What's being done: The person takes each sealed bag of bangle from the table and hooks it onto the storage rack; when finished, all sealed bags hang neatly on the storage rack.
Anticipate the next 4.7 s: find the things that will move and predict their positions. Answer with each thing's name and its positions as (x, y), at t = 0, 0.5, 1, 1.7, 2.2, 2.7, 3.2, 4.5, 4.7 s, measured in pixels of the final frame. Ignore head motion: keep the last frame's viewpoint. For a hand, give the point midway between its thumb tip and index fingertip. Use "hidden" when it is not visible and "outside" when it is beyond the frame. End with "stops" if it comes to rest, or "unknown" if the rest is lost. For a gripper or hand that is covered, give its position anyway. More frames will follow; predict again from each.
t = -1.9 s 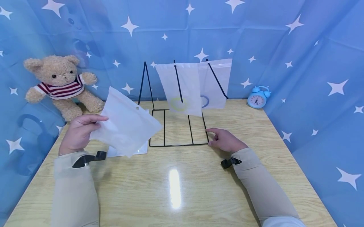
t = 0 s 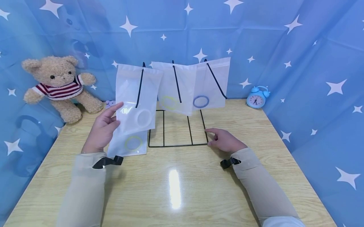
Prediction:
sealed bag with white bangle: (137, 98) (139, 96) (143, 89) stops
sealed bag with yellow bangle: (129, 141) (129, 141) (129, 141) (129, 141) (129, 141) (129, 133) (133, 133) stops
left hand: (124, 111) (128, 111) (128, 112) (121, 116) (119, 123) (115, 126) (117, 127) (125, 137) (125, 137)

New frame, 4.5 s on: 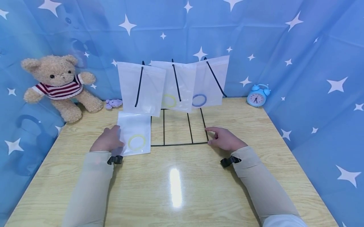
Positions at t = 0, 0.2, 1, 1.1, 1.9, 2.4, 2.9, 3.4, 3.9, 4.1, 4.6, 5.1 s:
sealed bag with yellow bangle: (134, 133) (134, 133) (129, 128) (128, 126) (113, 108) (96, 99) (88, 98) (99, 102) (110, 110) (115, 114) (125, 121) (129, 123)
left hand: (126, 136) (125, 136) (121, 131) (120, 130) (102, 116) (87, 112) (83, 115) (93, 113) (104, 116) (107, 117) (116, 120) (118, 121)

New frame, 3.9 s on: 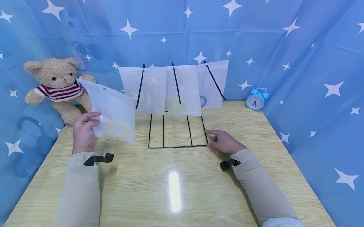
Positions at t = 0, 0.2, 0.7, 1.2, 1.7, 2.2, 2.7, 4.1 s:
sealed bag with yellow bangle: (111, 112) (116, 116) (127, 122) (130, 124) (132, 123) (134, 114) (135, 106) hidden
left hand: (104, 117) (108, 119) (116, 122) (119, 123) (120, 123) (121, 119) (122, 116) unknown

